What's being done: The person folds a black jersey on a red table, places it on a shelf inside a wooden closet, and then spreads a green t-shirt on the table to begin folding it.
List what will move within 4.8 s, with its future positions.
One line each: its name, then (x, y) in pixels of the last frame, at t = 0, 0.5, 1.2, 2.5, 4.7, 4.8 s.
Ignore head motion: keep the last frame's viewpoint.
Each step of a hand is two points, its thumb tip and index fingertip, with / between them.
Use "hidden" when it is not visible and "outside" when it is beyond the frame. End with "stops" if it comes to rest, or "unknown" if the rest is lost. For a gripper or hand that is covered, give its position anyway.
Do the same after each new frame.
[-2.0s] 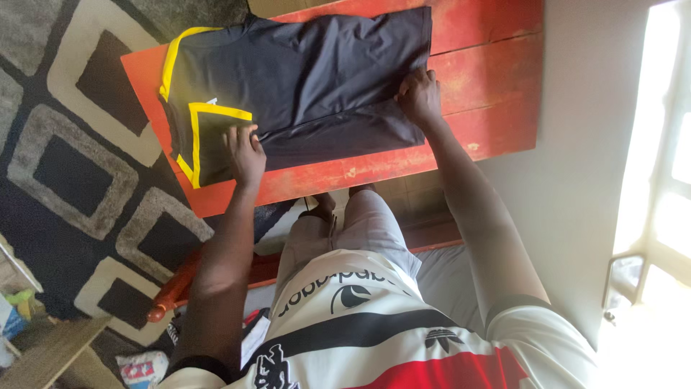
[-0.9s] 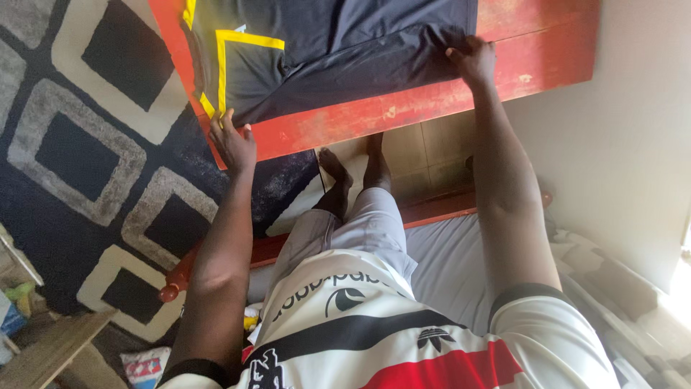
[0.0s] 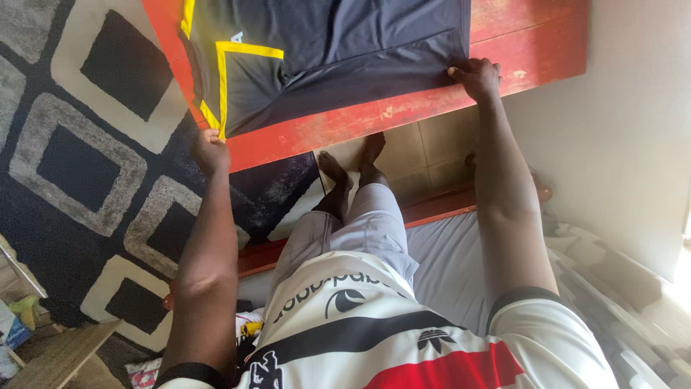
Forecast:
black jersey with yellow trim: (328, 50) (329, 50) (327, 53) (328, 23) (333, 29) (329, 16)
left hand: (220, 139)/(217, 133) (233, 128)/(230, 121) (266, 135)/(235, 96) (260, 73)/(250, 53) unknown
right hand: (450, 74)/(460, 70) (444, 68)/(449, 60) (417, 76)/(450, 59) (384, 34)/outside outside outside

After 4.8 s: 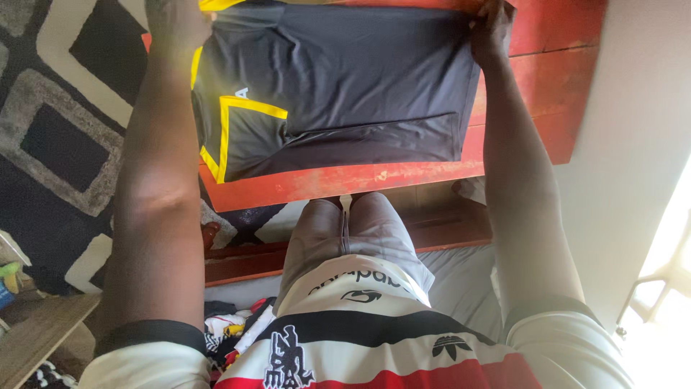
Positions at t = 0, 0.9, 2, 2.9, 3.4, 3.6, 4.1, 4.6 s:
black jersey with yellow trim: (335, 86) (330, 109) (332, 126) (330, 121) stops
left hand: (211, 16)/outside (217, 99)/(219, 94) (235, 162)/(244, 153) (192, 85)/(187, 69) (199, 69)/(195, 68) (178, 72)/(177, 71) (189, 80)/(178, 71) (191, 91)/(189, 92)
right hand: (477, 23)/(484, 8) (460, 70)/(451, 67) (475, 94)/(472, 99) (434, 99)/(443, 69) (427, 103)/(445, 68) (422, 108)/(457, 64) (400, 110)/(421, 81) (278, 154)/(256, 128)

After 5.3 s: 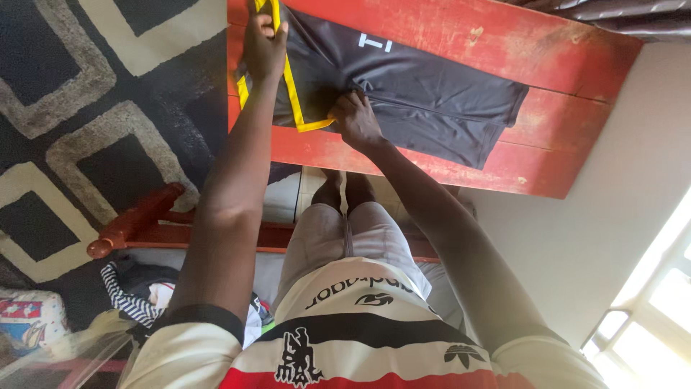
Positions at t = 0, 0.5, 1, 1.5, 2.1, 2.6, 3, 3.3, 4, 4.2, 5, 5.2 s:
left hand: (283, 25)/(271, 19) (259, 20)/(261, 30) (273, 10)/(263, 5) (294, 85)/(304, 75) (288, 95)/(292, 88) (293, 58)/(294, 54) (299, 37)/(286, 49) (302, 22)/(297, 24) (305, 29)/(295, 24) (326, 56)/(319, 24) (277, 71)/(269, 57) (276, 72)/(269, 55)
right hand: (334, 122)/(331, 114) (335, 114)/(332, 109) (327, 115)/(326, 108) (330, 111)/(329, 106) (339, 91)/(335, 79) (357, 68)/(360, 60) (359, 53)/(363, 54) (363, 49)/(368, 50) (361, 44)/(368, 48) (360, 44)/(369, 49) (332, 78)/(345, 75) (330, 82)/(339, 81)

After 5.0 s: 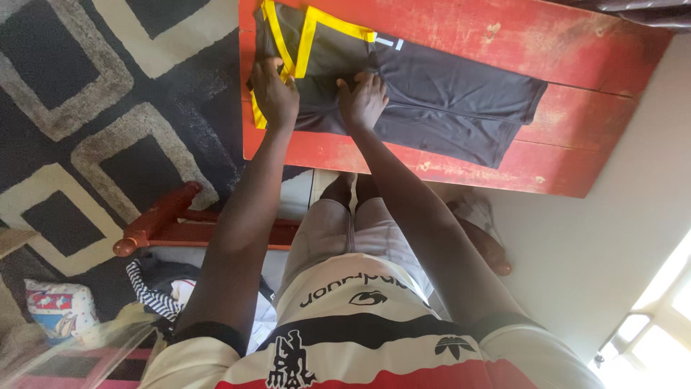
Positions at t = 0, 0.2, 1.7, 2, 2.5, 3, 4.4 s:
left hand: (288, 78)/(280, 66) (286, 80)/(279, 64) (278, 111)/(281, 109) (276, 116)/(277, 123) (286, 99)/(274, 101) (279, 85)/(273, 88) (261, 116)/(254, 117)
right hand: (343, 83)/(355, 81) (341, 88)/(350, 86) (339, 121)/(335, 119) (340, 131)/(336, 130) (353, 118)/(354, 112) (351, 107)/(361, 101) (355, 124)/(359, 121)

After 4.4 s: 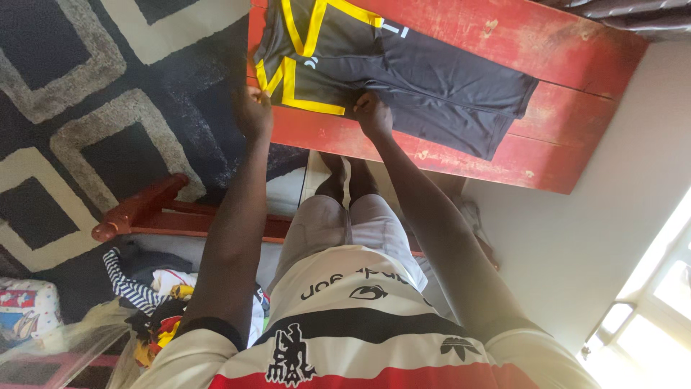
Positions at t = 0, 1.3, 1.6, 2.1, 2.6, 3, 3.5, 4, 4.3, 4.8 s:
black jersey with yellow trim: (389, 76) (391, 80) (392, 79) (396, 79) (396, 76) (393, 75) (398, 75) (406, 77) stops
left hand: (266, 91)/(258, 91) (291, 66)/(286, 61) (292, 70)/(286, 63) (294, 57)/(286, 55) (287, 69)/(273, 42) (279, 77)/(275, 72) (331, 70)/(331, 65) (406, 74)/(408, 70) (436, 80)/(440, 75) (447, 99)/(453, 86)
right hand: (357, 107)/(362, 104) (388, 91)/(390, 74) (385, 87)/(389, 80) (391, 79)/(393, 77) (395, 93)/(400, 88) (462, 108)/(463, 106) (499, 116)/(511, 113) (498, 121)/(507, 116) (510, 122)/(519, 119) (495, 124)/(517, 115)

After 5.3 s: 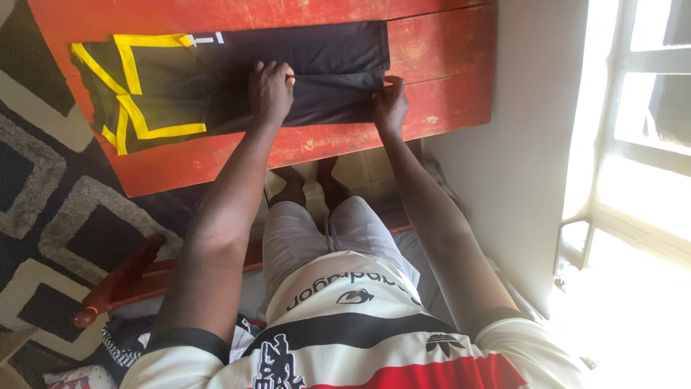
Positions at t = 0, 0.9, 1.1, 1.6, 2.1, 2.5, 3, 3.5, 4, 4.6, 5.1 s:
black jersey with yellow trim: (240, 82) (239, 82) (243, 79) (228, 83) (221, 85) (205, 91) (206, 88) (195, 87) (186, 89) (208, 84) (216, 82)
left hand: (293, 81)/(290, 77) (269, 79)/(270, 74) (253, 71)/(255, 70) (174, 96)/(167, 91) (107, 148)/(101, 140) (105, 147)/(108, 138) (98, 140)/(101, 133) (96, 135)/(89, 136) (117, 130)/(101, 133) (129, 119)/(116, 122) (133, 120)/(128, 122)
right hand: (378, 95)/(387, 80) (373, 92)/(388, 67) (372, 99)/(385, 71) (330, 87)/(340, 67) (199, 106)/(190, 98) (134, 108)/(115, 90) (139, 80)/(137, 70) (147, 89)/(137, 73) (169, 128)/(171, 125) (199, 110)/(213, 105) (208, 121)/(218, 120)

